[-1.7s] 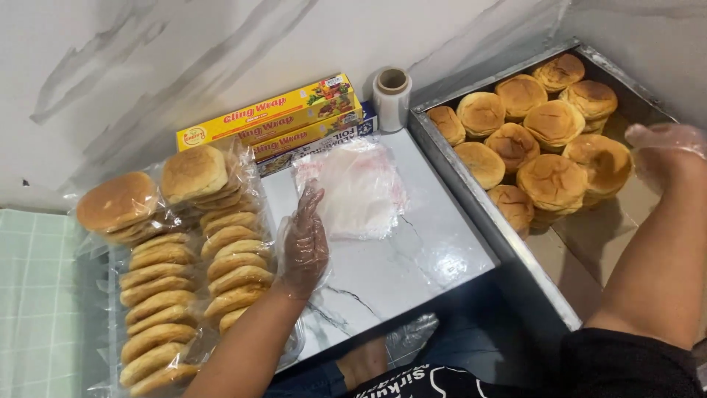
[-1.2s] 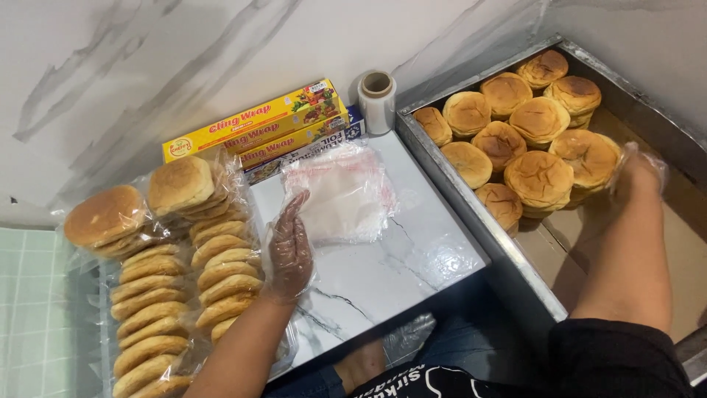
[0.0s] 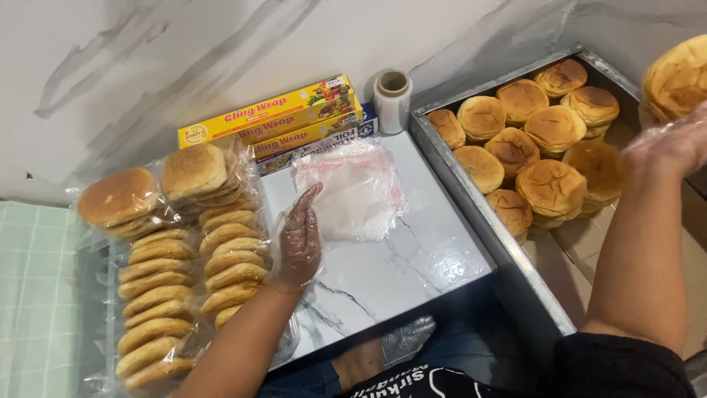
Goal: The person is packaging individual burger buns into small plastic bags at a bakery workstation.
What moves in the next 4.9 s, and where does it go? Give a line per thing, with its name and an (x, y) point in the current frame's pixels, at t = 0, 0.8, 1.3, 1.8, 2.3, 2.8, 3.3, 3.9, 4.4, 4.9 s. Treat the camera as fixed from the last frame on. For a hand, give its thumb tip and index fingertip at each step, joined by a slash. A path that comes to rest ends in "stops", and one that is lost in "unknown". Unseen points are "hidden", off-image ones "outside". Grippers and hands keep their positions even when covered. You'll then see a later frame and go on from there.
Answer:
golden burger bun: (678, 77) (369, 219) (350, 198) (348, 199) (361, 216) (357, 232) (313, 191) (359, 205) (366, 227) (361, 203)
small clear plastic bag: (297, 238) (308, 240) (345, 238) (356, 222) (362, 226) (361, 243) (320, 180) (363, 200) (363, 228) (361, 211)
left hand: (312, 213)/(315, 189) (328, 218)/(339, 197) (374, 251)/(387, 225) (382, 305)/(402, 259) (325, 204)/(330, 187) (354, 230)/(351, 214) (315, 222)/(290, 193) (319, 200)/(324, 184) (332, 202)/(338, 205) (320, 209)/(332, 202)
right hand: outside/(696, 76) (388, 224)/(378, 209) (374, 225)/(367, 205) (364, 210)/(361, 199) (382, 212)/(375, 200) (382, 230)/(362, 214) (373, 232)/(366, 192) (402, 208)/(387, 168) (393, 195)/(379, 191) (395, 181)/(389, 182)

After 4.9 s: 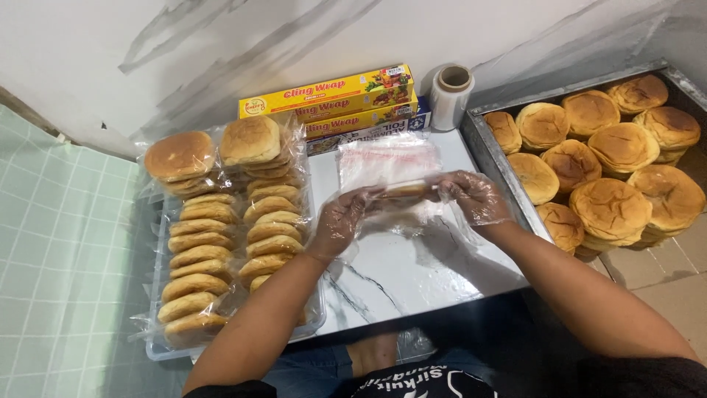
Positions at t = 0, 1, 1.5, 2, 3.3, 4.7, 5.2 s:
golden burger bun: (404, 193) (392, 201) (396, 199) (396, 197) (406, 217) (377, 290) (396, 312)
small clear plastic bag: (403, 201) (393, 208) (396, 205) (398, 204) (406, 220) (378, 298) (398, 318)
left hand: (363, 193)/(376, 188) (375, 221)/(371, 224) (368, 215)/(370, 207) (368, 222)/(382, 213) (372, 203)/(378, 179) (384, 292)/(374, 273) (399, 321)/(385, 307)
right hand: (442, 176)/(435, 176) (432, 201)/(432, 206) (430, 199)/(431, 204) (429, 198)/(429, 200) (426, 210)/(415, 207) (421, 267)/(418, 257) (436, 259)/(426, 266)

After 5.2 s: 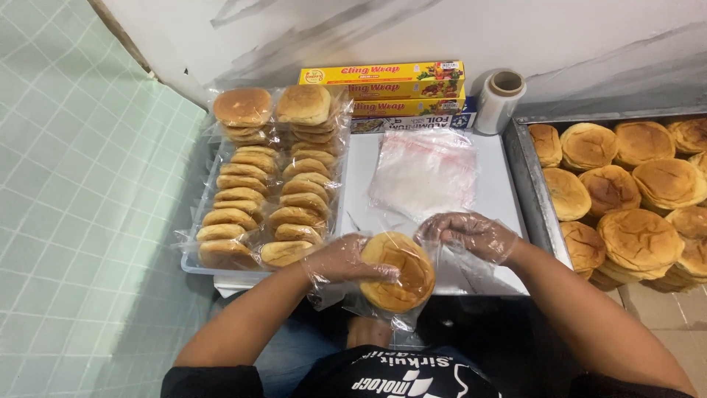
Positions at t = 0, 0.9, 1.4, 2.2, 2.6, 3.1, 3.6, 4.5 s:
golden burger bun: (397, 271) (400, 277) (395, 277) (367, 233) (314, 229) (237, 139) (248, 135) (236, 131)
small clear plastic bag: (397, 276) (398, 283) (396, 280) (367, 231) (312, 224) (239, 139) (251, 135) (237, 131)
left hand: (396, 274)/(388, 266) (401, 278)/(403, 263) (405, 280)/(399, 249) (363, 242)/(358, 216) (327, 217)/(311, 188) (224, 154)/(230, 137) (241, 151)/(237, 126) (230, 120)/(226, 103)
right hand: (443, 233)/(433, 240) (428, 260)/(409, 226) (437, 248)/(425, 232) (414, 250)/(413, 246) (416, 246)/(409, 234) (431, 226)/(425, 218) (436, 219)/(430, 213) (436, 219)/(429, 214)

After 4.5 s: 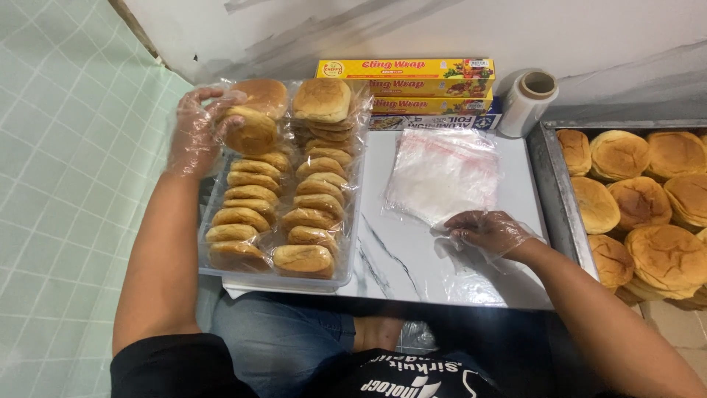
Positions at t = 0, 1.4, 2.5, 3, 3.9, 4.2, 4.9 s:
small clear plastic bag: hidden (438, 184) (436, 189) (430, 218) (421, 236) (418, 247) (413, 252)
left hand: (242, 118)/(238, 100) (415, 226)/(411, 211) (401, 152)/(402, 154) (420, 216)/(434, 200) (419, 194)/(429, 200) (423, 198)/(429, 200) (428, 210)/(438, 213)
right hand: (455, 232)/(447, 224) (454, 220)/(448, 212) (461, 218)/(452, 220) (458, 211)/(474, 176) (429, 247)/(432, 227) (431, 244)/(434, 239) (434, 279)/(404, 239)

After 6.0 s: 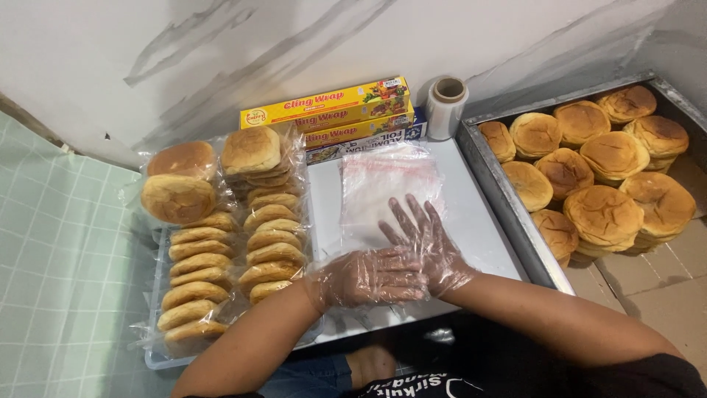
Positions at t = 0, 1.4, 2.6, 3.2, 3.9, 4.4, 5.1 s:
golden burger bun: (658, 200) (658, 200) (411, 245) (395, 216) (381, 209) (396, 203) (390, 223)
small clear plastic bag: (376, 276) (336, 233) (334, 241) (362, 246) (382, 233) (391, 212) (392, 235)
left hand: (391, 315)/(423, 292) (357, 216)/(361, 194) (361, 221)/(370, 192) (369, 246)/(395, 218) (407, 311)/(426, 279) (324, 188)/(338, 179) (384, 233)/(386, 220)
right hand: (384, 255)/(376, 213) (656, 192)/(698, 183) (428, 228)/(419, 224) (416, 234)/(411, 222) (409, 238)/(405, 225) (425, 203)/(417, 196) (417, 218)/(410, 200)

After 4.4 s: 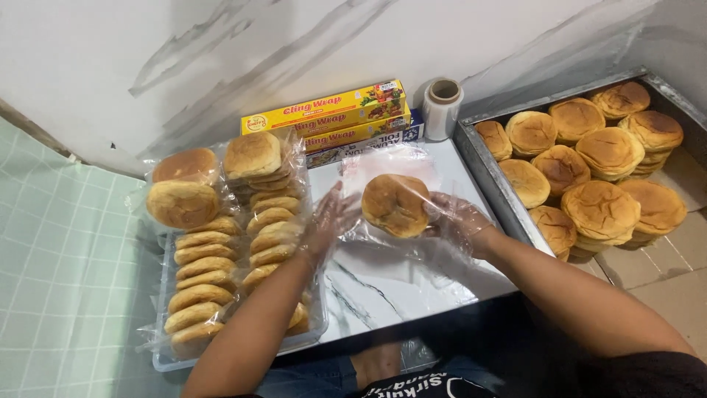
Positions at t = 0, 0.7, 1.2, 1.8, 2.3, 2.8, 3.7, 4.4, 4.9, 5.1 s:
golden burger bun: (395, 205) (389, 224) (360, 195) (404, 232) (401, 245) (399, 219) (396, 212) (401, 217) stops
small clear plastic bag: (390, 213) (391, 236) (368, 184) (401, 233) (397, 241) (397, 225) (397, 220) (400, 222) stops
left hand: (323, 191)/(337, 183) (383, 234)/(385, 222) (363, 210)/(352, 189) (362, 218)/(365, 191) (372, 214)/(378, 215) (363, 214)/(373, 206) (372, 240)/(370, 244) (362, 225)/(355, 233) (382, 235)/(373, 238) (377, 237)/(375, 243)
right hand: (424, 204)/(416, 197) (415, 218)/(409, 201) (404, 239)/(405, 202) (423, 220)/(414, 208) (418, 208)/(411, 207) (424, 202)/(421, 202) (433, 218)/(434, 218) (433, 221)/(429, 207) (425, 219)/(428, 207) (423, 221)/(425, 209)

